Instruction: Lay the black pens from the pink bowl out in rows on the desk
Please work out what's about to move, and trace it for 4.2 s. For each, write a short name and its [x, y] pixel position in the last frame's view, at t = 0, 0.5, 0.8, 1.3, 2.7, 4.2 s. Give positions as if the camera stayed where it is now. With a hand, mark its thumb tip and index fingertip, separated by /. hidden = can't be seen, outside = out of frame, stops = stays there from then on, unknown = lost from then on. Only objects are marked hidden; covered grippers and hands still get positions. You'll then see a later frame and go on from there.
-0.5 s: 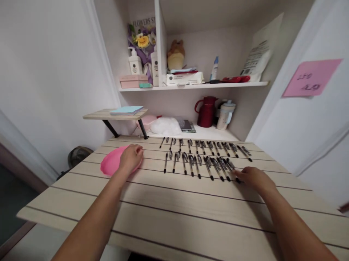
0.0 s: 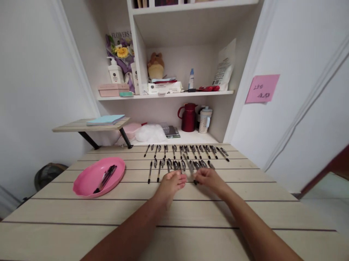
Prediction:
black pen with clear barrel: [191, 170] [202, 236] [210, 236] [224, 237] [190, 198] [191, 190]
clear and black pen cap: [211, 165] [211, 165] [211, 165] [212, 163] [198, 170] [195, 179]
left hand: [181, 172]/[183, 174] [179, 185]/[179, 179] outside [231, 250]/[234, 256] [195, 185]/[198, 187] [195, 190]/[196, 189]
right hand: [196, 177]/[199, 182] [186, 187]/[188, 196] [187, 179]/[191, 191] [213, 161]/[213, 165] [200, 168]/[200, 170] [196, 174]/[197, 177]

